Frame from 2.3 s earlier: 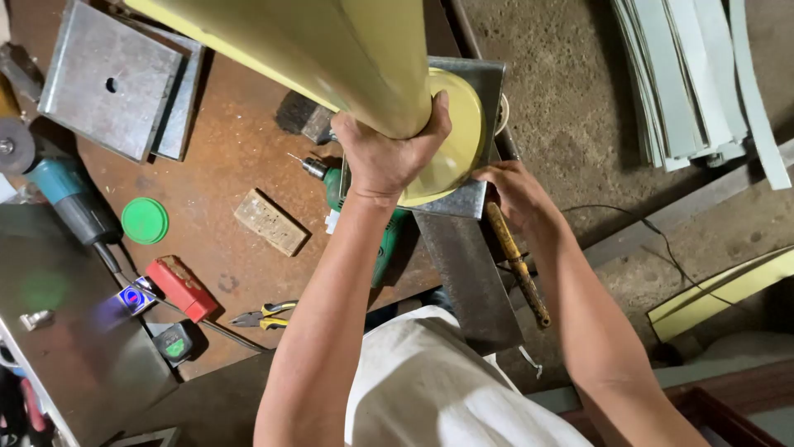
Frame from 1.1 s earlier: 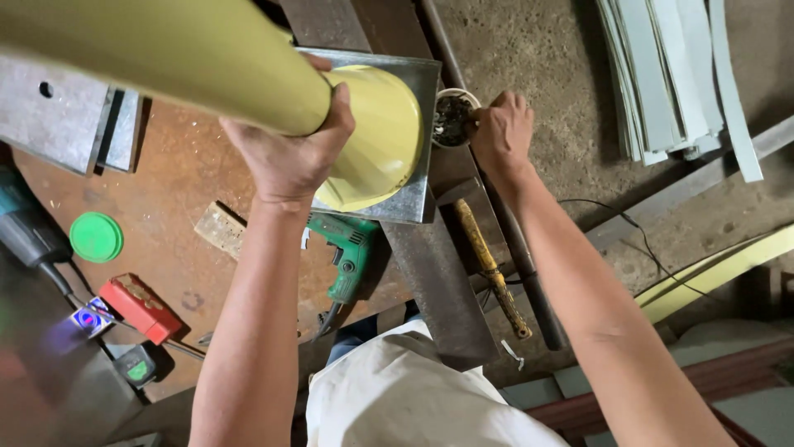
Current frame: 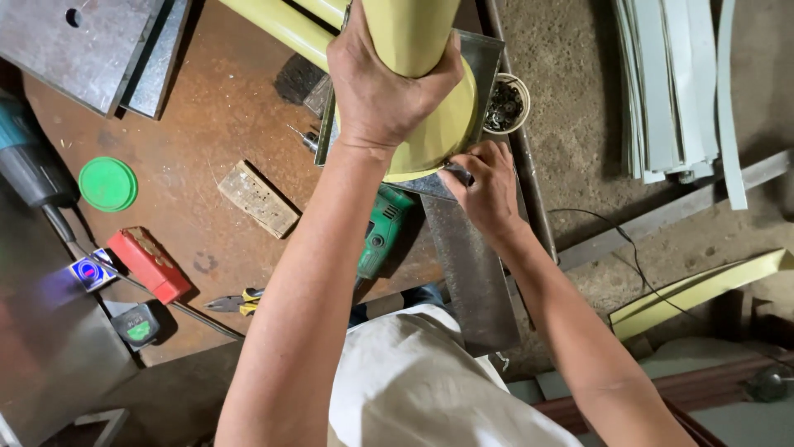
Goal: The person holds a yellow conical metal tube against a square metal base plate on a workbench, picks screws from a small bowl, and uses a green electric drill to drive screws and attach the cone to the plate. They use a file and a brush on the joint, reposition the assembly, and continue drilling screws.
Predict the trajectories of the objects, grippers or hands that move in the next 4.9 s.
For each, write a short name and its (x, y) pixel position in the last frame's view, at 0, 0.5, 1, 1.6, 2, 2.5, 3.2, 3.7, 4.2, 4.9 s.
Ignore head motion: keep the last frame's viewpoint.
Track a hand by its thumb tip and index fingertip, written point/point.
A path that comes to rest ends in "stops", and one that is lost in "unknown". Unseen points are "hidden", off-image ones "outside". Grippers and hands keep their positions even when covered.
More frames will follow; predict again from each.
yellow conical tube with square metal base plate: (409, 52) (416, 52) (405, 38) (407, 31) (409, 32) (418, 35) stops
left hand: (455, 38)/outside (461, 43)/outside (459, 36)/outside (467, 31)/(434, 17) (463, 33)/(443, 10) (470, 32)/(436, 3) (461, 26)/outside (463, 28)/outside stops
right hand: (443, 173)/(455, 162) (510, 233)/(526, 224) (513, 214)/(530, 208) (472, 178)/(478, 166) (515, 108)/(521, 100) (525, 104)/(529, 99) (458, 155)/(465, 155) (461, 155)/(472, 152) (496, 184)/(504, 178) (463, 179)/(471, 168)

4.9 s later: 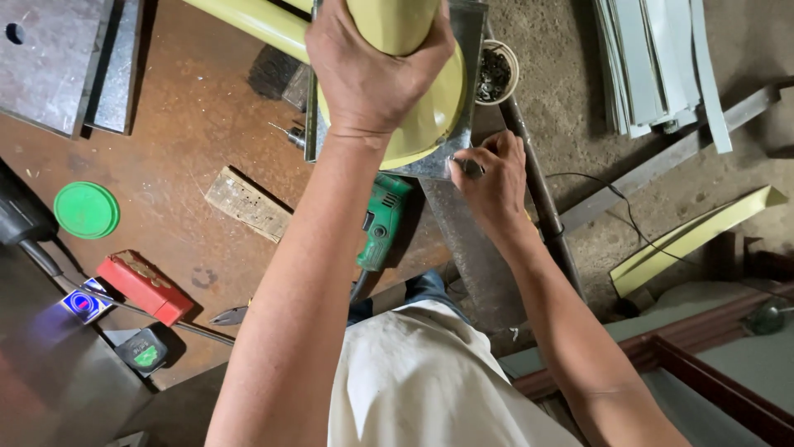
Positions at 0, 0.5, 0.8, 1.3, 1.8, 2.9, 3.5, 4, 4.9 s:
yellow conical tube with square metal base plate: (395, 34) (400, 34) (399, 33) (396, 38) (399, 43) (398, 21) (392, 24) (373, 13) (358, 6)
yellow-handled hammer: (524, 208) (524, 208) (506, 199) (534, 198) (469, 195) (516, 198) (516, 198) (519, 182) (454, 197)
left hand: (445, 13)/outside (448, 14)/outside (448, 17)/outside (451, 22)/outside (449, 35)/outside (448, 12)/outside (449, 16)/outside (427, 1)/outside outside
right hand: (454, 169)/(461, 156) (445, 156)/(456, 142) (508, 186)/(524, 177) (525, 202)/(537, 195) (470, 206)/(481, 162) (439, 151)/(447, 138) (502, 117)/(514, 106) (515, 197)/(533, 201) (448, 217)/(451, 223)

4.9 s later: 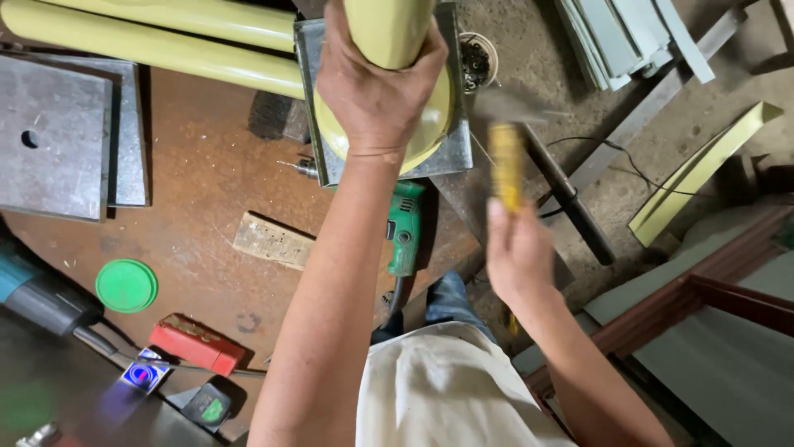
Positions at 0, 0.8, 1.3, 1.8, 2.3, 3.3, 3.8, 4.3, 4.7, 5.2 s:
yellow conical tube with square metal base plate: (388, 43) (390, 37) (390, 34) (407, 32) (411, 33) (390, 36) (371, 38) (371, 40) (372, 44) (380, 50)
yellow-handled hammer: (506, 184) (543, 183) (538, 183) (533, 182) (529, 182) (489, 194) (444, 206) (455, 207) (423, 211) (430, 215)
left hand: (428, 22)/outside (432, 19)/(372, 7) (436, 12)/outside (448, 6)/outside (453, 16)/outside (429, 12)/outside (416, 15)/outside (418, 26)/outside (420, 39)/(346, 1) (417, 46)/(351, 4)
right hand: (494, 204)/(495, 210) (538, 199)/(551, 203) (460, 140)/(461, 124) (452, 136)/(458, 125) (514, 133)/(517, 126) (490, 209)/(491, 227) (434, 218)/(436, 234) (439, 219)/(434, 231) (410, 217)/(415, 229) (419, 220)/(418, 237)

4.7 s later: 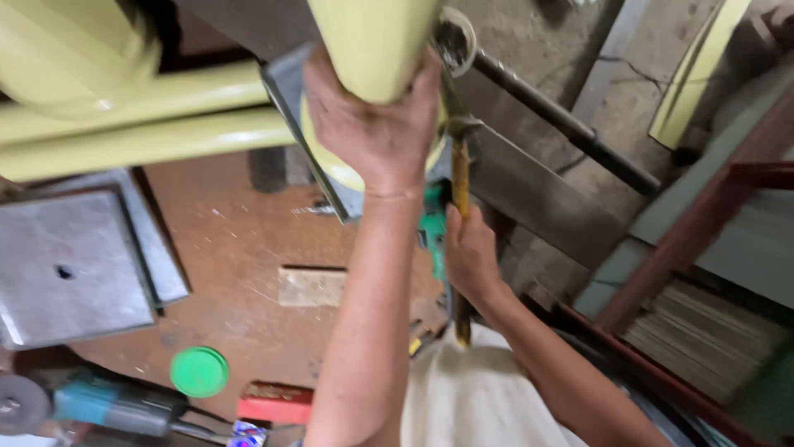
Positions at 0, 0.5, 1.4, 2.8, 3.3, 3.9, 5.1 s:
yellow conical tube with square metal base plate: (376, 68) (383, 69) (386, 76) (362, 67) (371, 41) (307, 151) (233, 381)
yellow-handled hammer: (460, 199) (468, 200) (477, 215) (472, 199) (576, 204) (584, 191) (584, 191)
green electric drill: (433, 217) (433, 217) (433, 217) (433, 217) (433, 217) (433, 217) (424, 188)
left hand: (420, 44)/(340, 39) (416, 51)/(343, 38) (425, 59)/(348, 47) (401, 46)/(336, 48) (422, 13)/(355, 11) (406, 74)/(382, 76) (310, 350)/(270, 335)
right hand: (451, 210)/(458, 219) (461, 209)/(465, 226) (467, 230)/(478, 240) (466, 208)/(472, 218) (572, 219)/(586, 213) (484, 130)/(471, 146) (439, 214)/(446, 195)

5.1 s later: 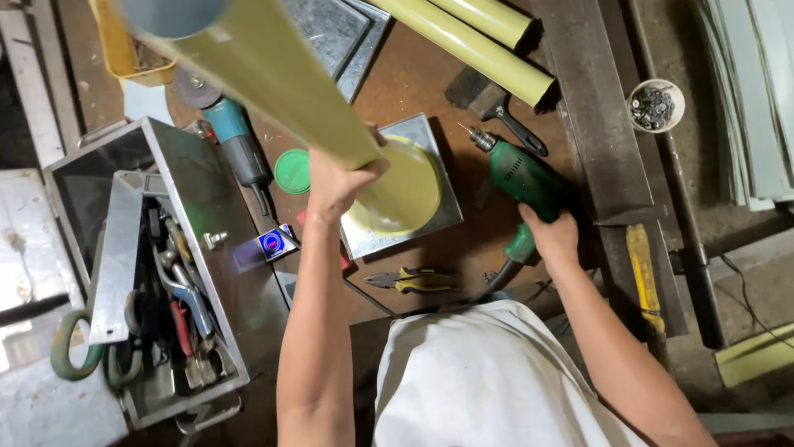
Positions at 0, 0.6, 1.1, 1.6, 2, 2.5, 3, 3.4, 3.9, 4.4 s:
yellow conical tube with square metal base plate: (333, 134) (324, 169) (337, 182) (360, 212) (347, 204) (364, 136) (403, 110) (406, 112) (423, 117) (417, 122)
green electric drill: (530, 184) (522, 184) (506, 178) (506, 178) (506, 178) (534, 190) (538, 183) (579, 205) (538, 221) (508, 218)
left hand: (383, 167)/(372, 135) (400, 188)/(351, 139) (398, 208)/(355, 146) (401, 203)/(338, 149) (393, 200)/(332, 145) (414, 164)/(390, 143) (429, 124)/(403, 93) (436, 123)/(409, 100) (440, 133)/(409, 111) (436, 129)/(402, 111)
right hand: (522, 208)/(539, 204) (518, 214)/(548, 215) (419, 207)/(386, 129) (406, 209)/(372, 130) (391, 217)/(380, 136) (530, 209)/(574, 202) (537, 199)/(559, 191) (578, 228)/(571, 199) (529, 255)/(554, 209) (494, 247)/(516, 206)

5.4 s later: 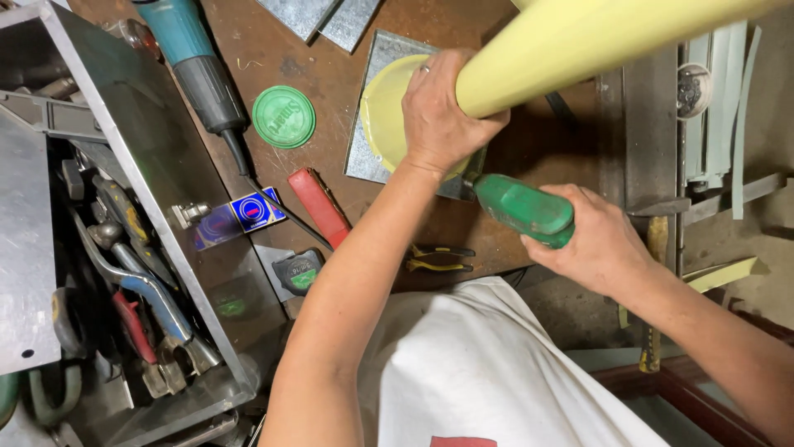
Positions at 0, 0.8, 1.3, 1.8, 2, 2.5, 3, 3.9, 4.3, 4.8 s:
yellow conical tube with square metal base plate: (496, 79) (509, 90) (513, 86) (515, 88) (506, 90) (504, 84) (474, 54) (514, 74) (513, 70) (524, 74)
green electric drill: (524, 209) (518, 204) (515, 186) (511, 188) (503, 188) (504, 194) (572, 203) (513, 193) stops
left hand: (502, 98)/(479, 63) (515, 96)/(489, 66) (524, 96)/(491, 59) (522, 99)/(493, 64) (510, 99)/(484, 69) (503, 102)/(482, 65) (495, 98)/(451, 51) (516, 90)/(492, 51) (515, 89)/(489, 50) (530, 90)/(502, 51)
right hand: (529, 242)/(546, 189) (526, 242)/(542, 189) (522, 221)/(543, 168) (519, 224)/(533, 167) (515, 220)/(522, 173) (513, 224)/(524, 175) (571, 236)/(596, 193) (513, 218)/(527, 180) stops

